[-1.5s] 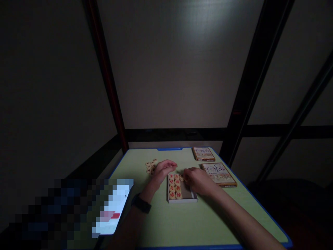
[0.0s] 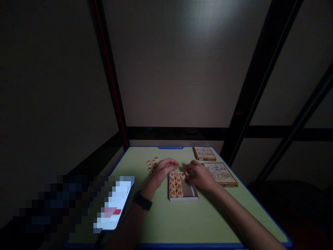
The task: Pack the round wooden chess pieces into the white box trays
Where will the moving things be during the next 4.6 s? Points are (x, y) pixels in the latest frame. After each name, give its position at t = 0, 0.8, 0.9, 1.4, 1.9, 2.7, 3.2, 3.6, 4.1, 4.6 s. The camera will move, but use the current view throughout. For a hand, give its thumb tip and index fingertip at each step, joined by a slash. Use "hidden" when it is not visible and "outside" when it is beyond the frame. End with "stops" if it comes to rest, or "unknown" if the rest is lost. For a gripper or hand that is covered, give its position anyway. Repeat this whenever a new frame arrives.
left hand: (178, 167)/(179, 166) (178, 167)/(179, 166) (177, 167)/(178, 165) (177, 166)/(178, 165) (154, 160)/(155, 158) (155, 163)/(154, 162) (154, 163)/(156, 161) (149, 166)/(153, 161) (147, 163)/(150, 157) (141, 158)/(144, 154)
right hand: (189, 177)/(186, 173) (190, 179)/(184, 173) (189, 179)/(183, 172) (185, 178)/(182, 171) (189, 179)/(182, 171) (189, 173)/(184, 167) (175, 165)/(169, 162) (165, 164)/(161, 166) (163, 163)/(160, 163) (169, 159)/(164, 159)

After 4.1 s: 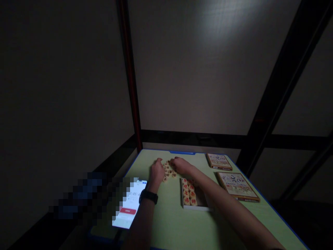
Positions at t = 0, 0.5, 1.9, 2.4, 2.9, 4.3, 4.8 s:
left hand: (159, 167)/(162, 160) (153, 161)/(156, 157) (153, 156)/(161, 160) (155, 157)/(162, 162) unknown
right hand: (175, 168)/(171, 167) (180, 165)/(176, 164) (180, 174)/(172, 172) (174, 161)/(170, 162) (172, 165)/(168, 165) (190, 170)/(187, 170) (191, 173)/(188, 171)

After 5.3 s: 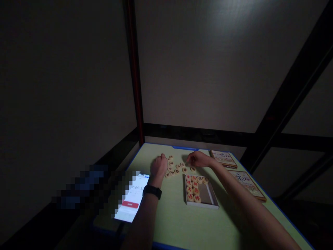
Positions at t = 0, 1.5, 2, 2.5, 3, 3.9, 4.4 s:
round wooden chess piece: hidden hidden (199, 171) (203, 172) (206, 168) hidden hidden
round wooden chess piece: hidden hidden hidden (192, 167) (195, 168) (198, 173) (199, 185)
right hand: (190, 167)/(185, 165) (189, 164)/(184, 156) (201, 175)/(200, 169) (207, 177)/(200, 172) (206, 172)/(202, 168) (200, 177)/(198, 173) (204, 188)/(201, 186)

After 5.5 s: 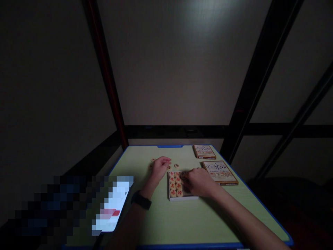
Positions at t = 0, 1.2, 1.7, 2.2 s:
right hand: (186, 182)/(189, 182) (191, 180)/(187, 180) (191, 184)/(192, 182) (192, 188)/(192, 185)

